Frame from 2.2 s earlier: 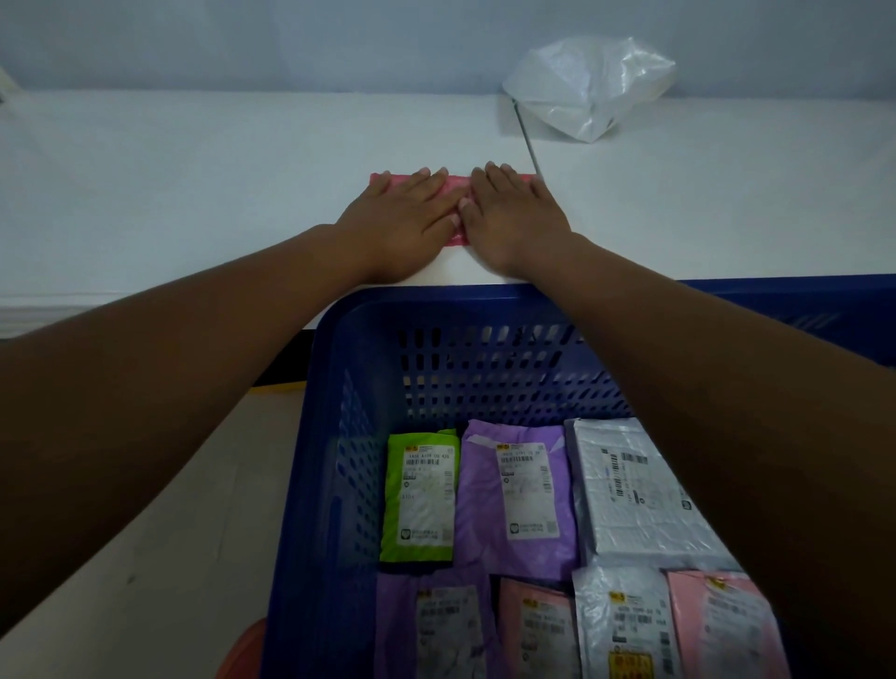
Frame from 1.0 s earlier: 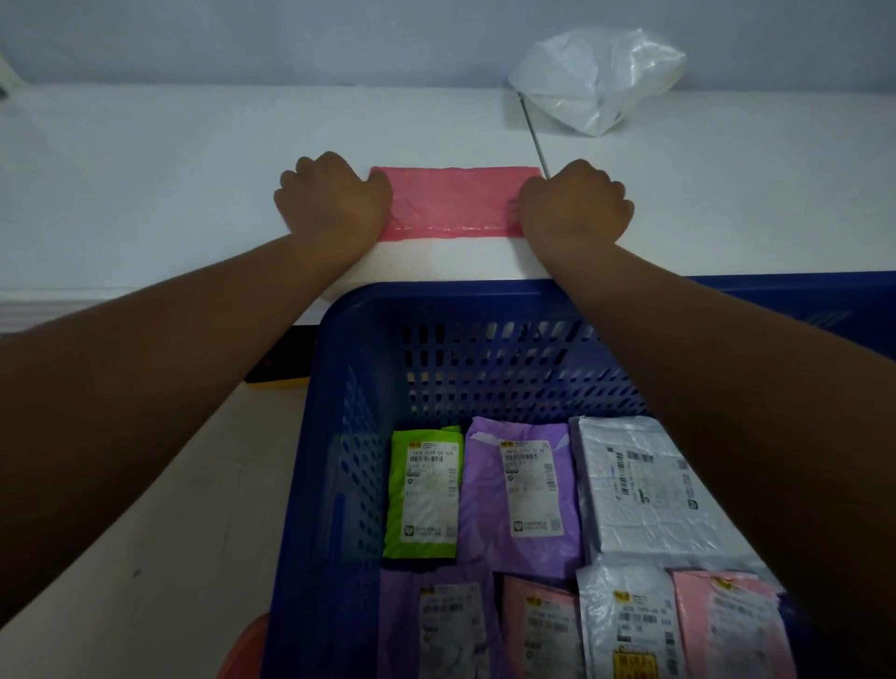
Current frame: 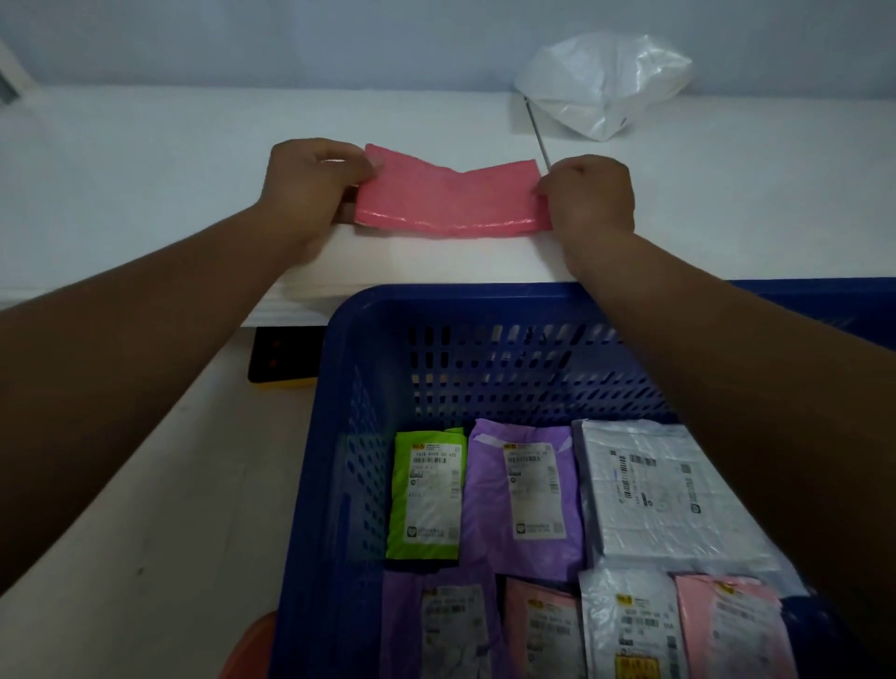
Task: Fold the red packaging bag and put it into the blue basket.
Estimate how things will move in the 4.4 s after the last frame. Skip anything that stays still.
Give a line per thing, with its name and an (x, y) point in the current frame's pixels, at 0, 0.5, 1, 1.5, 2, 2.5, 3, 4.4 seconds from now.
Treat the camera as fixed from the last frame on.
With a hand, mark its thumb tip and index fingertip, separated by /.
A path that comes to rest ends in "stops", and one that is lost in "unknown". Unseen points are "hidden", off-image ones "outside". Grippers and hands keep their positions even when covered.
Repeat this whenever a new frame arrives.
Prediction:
red packaging bag: (454, 199) (451, 202) (451, 190) (474, 181) (610, 202) (659, 318) (692, 465) (470, 522)
left hand: (379, 164)/(370, 158) (368, 184)/(370, 179) (367, 187)/(373, 180) (381, 181)/(383, 170) (498, 197)/(492, 180) (553, 293)/(553, 273) (587, 462)/(579, 439) (481, 438)/(489, 445)
right hand: (550, 193)/(534, 193) (519, 202)/(524, 200) (530, 199)/(529, 198) (558, 196)/(555, 193) (710, 227)/(704, 221) (751, 349)/(747, 350) (787, 477)/(784, 478) (501, 505)/(508, 502)

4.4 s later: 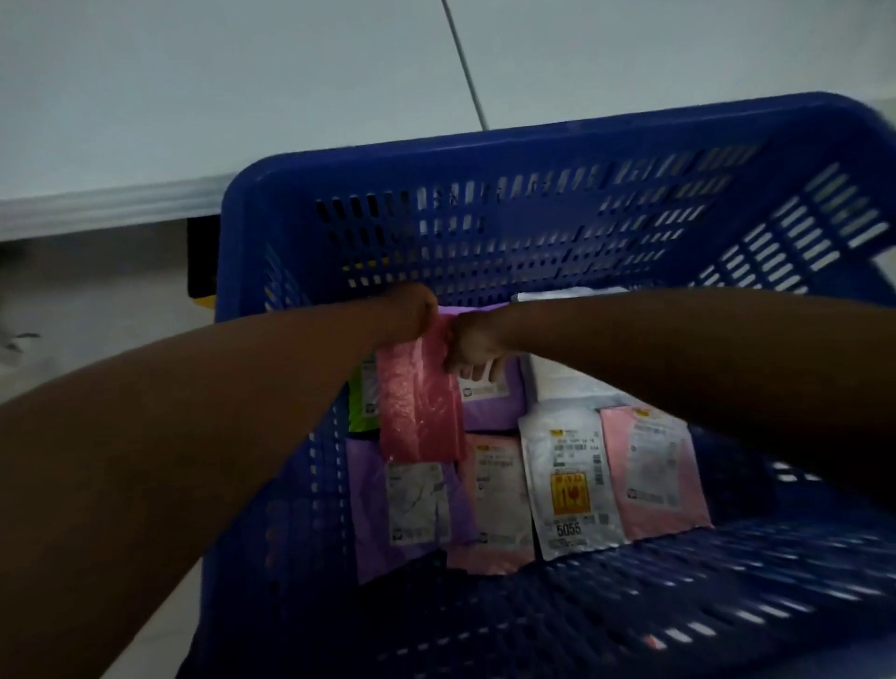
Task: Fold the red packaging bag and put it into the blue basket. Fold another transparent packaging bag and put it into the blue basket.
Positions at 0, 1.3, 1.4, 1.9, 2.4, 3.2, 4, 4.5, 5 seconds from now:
red packaging bag: (419, 389) (377, 395) (376, 400) (373, 384) (372, 386) (379, 385) stops
left hand: (421, 316)/(431, 323) (414, 409)/(426, 342) (417, 418)/(427, 337) (414, 429)/(429, 338) (425, 426)/(421, 342) (380, 412)/(422, 342) (444, 334)/(456, 302) (458, 209)/(481, 156) (489, 89)/(493, 24)
right hand: (443, 370)/(452, 370) (427, 373)/(421, 386) (426, 384)/(419, 395) (411, 405)/(413, 404) (424, 389)/(424, 389) (444, 402)/(433, 348) (479, 352)/(466, 318) (506, 197)/(492, 186) (509, 17)/(497, 29)

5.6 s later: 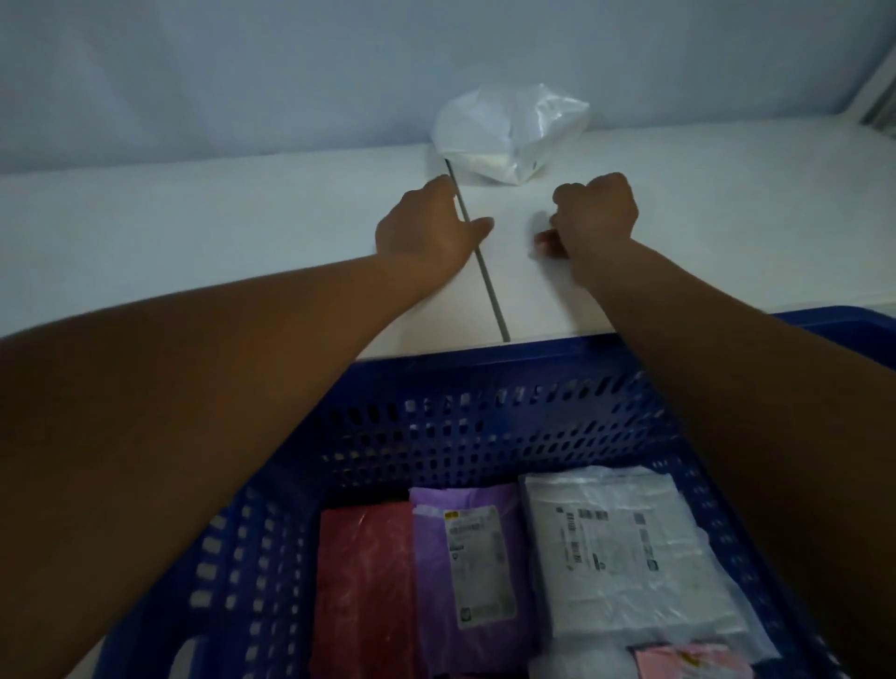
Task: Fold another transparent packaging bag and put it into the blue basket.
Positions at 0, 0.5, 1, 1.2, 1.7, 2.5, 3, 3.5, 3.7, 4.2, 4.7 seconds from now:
translucent white packaging bag: (510, 130) (510, 130) (491, 131) (478, 135) (398, 158) (374, 199) (384, 203) (386, 242) (390, 215) (395, 221) (398, 231)
left hand: (489, 210)/(450, 190) (471, 162)/(431, 119) (448, 162)/(417, 139) (434, 188)/(407, 161) (386, 230)/(369, 212) (316, 248)/(288, 209) (307, 93)/(305, 79) (388, 184)/(343, 114) (401, 213)/(359, 148) (388, 205)/(371, 160) (386, 210)/(372, 166)
right hand: (567, 201)/(575, 193) (543, 168)/(601, 96) (547, 162)/(568, 141) (552, 167)/(555, 146) (526, 181)/(496, 200) (488, 172)/(455, 192) (519, 131)/(507, 118) (341, 108)/(371, 142) (356, 164)/(383, 171) (394, 193)/(406, 157) (404, 202)/(414, 155)

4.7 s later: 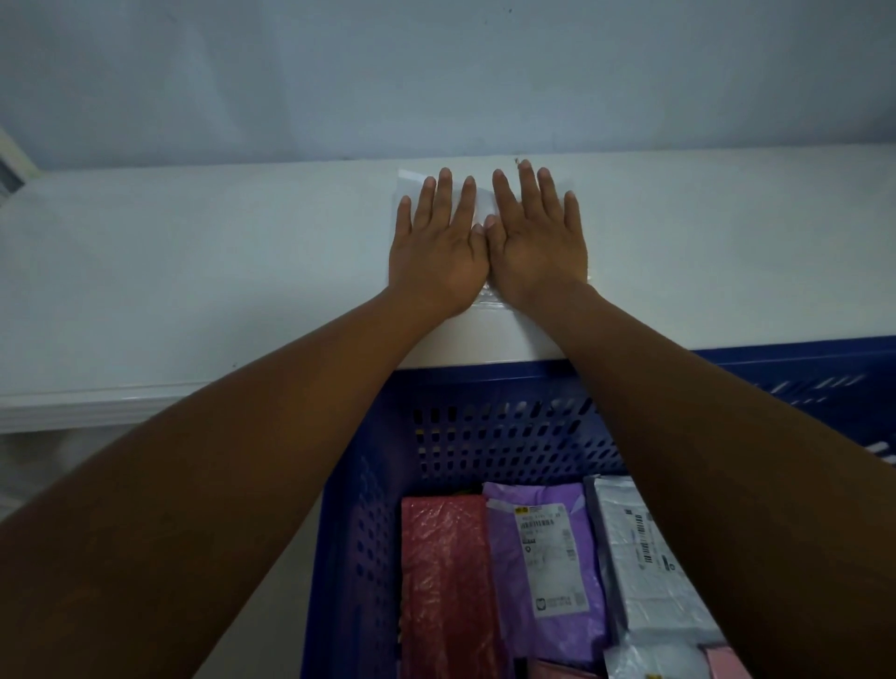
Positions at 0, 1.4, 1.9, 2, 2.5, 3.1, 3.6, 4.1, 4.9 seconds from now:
translucent white packaging bag: (484, 235) (484, 235) (484, 235) (484, 235) (484, 235) (504, 252) (478, 254) stops
left hand: (478, 222)/(465, 179) (475, 234)/(462, 195) (475, 234)/(462, 204) (474, 238)/(461, 207) (478, 236)/(462, 206) (464, 254)/(446, 265) (474, 255)/(466, 219) (461, 253)/(450, 220) (460, 254)/(450, 220)
right hand: (495, 216)/(506, 171) (492, 230)/(506, 188) (490, 236)/(503, 196) (490, 239)/(502, 200) (487, 245)/(498, 207) (516, 242)/(525, 229) (514, 247)/(523, 242) (477, 252)/(484, 221) (472, 256)/(479, 226)

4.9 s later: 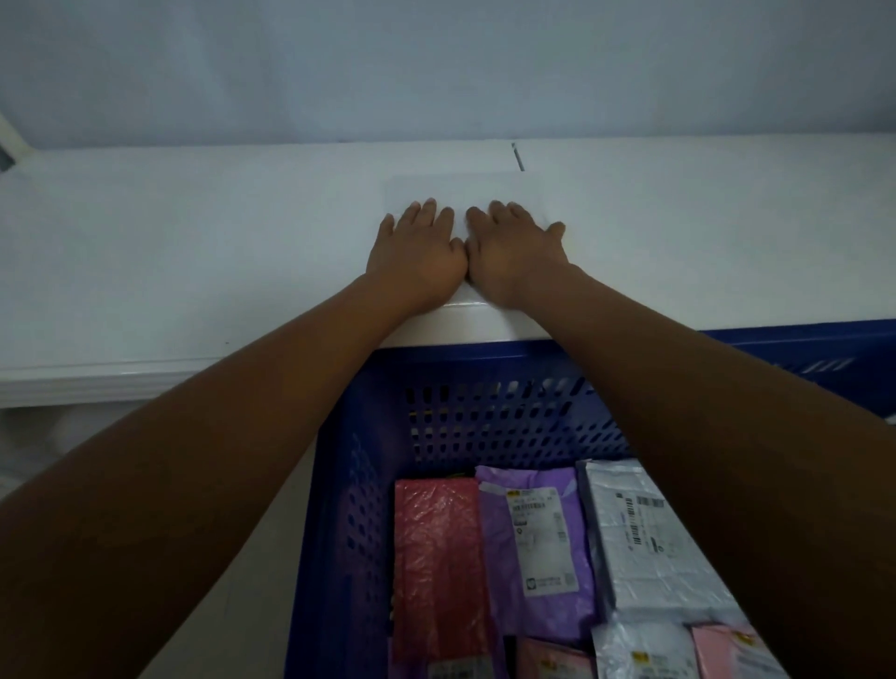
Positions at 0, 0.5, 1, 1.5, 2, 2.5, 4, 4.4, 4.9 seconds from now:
translucent white packaging bag: (466, 235) (466, 235) (466, 235) (464, 245) (460, 246) (467, 254) (472, 251) (445, 257) (437, 254)
left hand: (454, 236)/(445, 203) (455, 237)/(444, 203) (455, 237)/(444, 204) (455, 229)/(442, 218) (474, 239)/(468, 235) (479, 241)/(474, 235) (462, 240)/(383, 232) (452, 249)/(438, 201) (455, 251)/(428, 206)
right hand: (466, 239)/(474, 209) (485, 221)/(485, 202) (541, 230)/(527, 199) (501, 237)/(507, 244) (483, 224)/(480, 217) (490, 236)/(476, 231) (560, 206)/(545, 219) (468, 250)/(467, 215) (454, 236)/(464, 210)

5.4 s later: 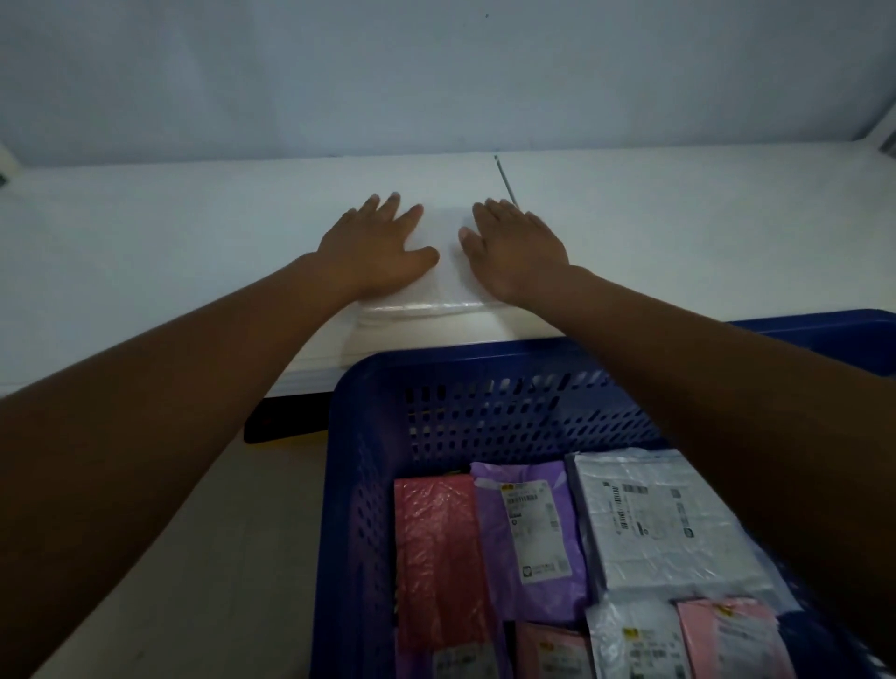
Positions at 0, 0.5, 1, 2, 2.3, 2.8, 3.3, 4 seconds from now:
translucent white packaging bag: (445, 259) (457, 271) (439, 271) (444, 240) (449, 230) (458, 232) (452, 235) (463, 236)
left hand: (435, 248)/(417, 201) (430, 279)/(413, 230) (413, 279)/(402, 230) (380, 291)/(395, 253) (381, 252)/(381, 246) (381, 262)/(387, 250) (363, 224)/(356, 231) (379, 228)/(352, 282)
right hand: (467, 230)/(481, 208) (484, 259)/(494, 226) (464, 274)/(470, 235) (534, 289)/(504, 235) (534, 264)/(519, 247) (536, 230)/(534, 231) (523, 239)/(526, 246) (556, 213)/(579, 257)

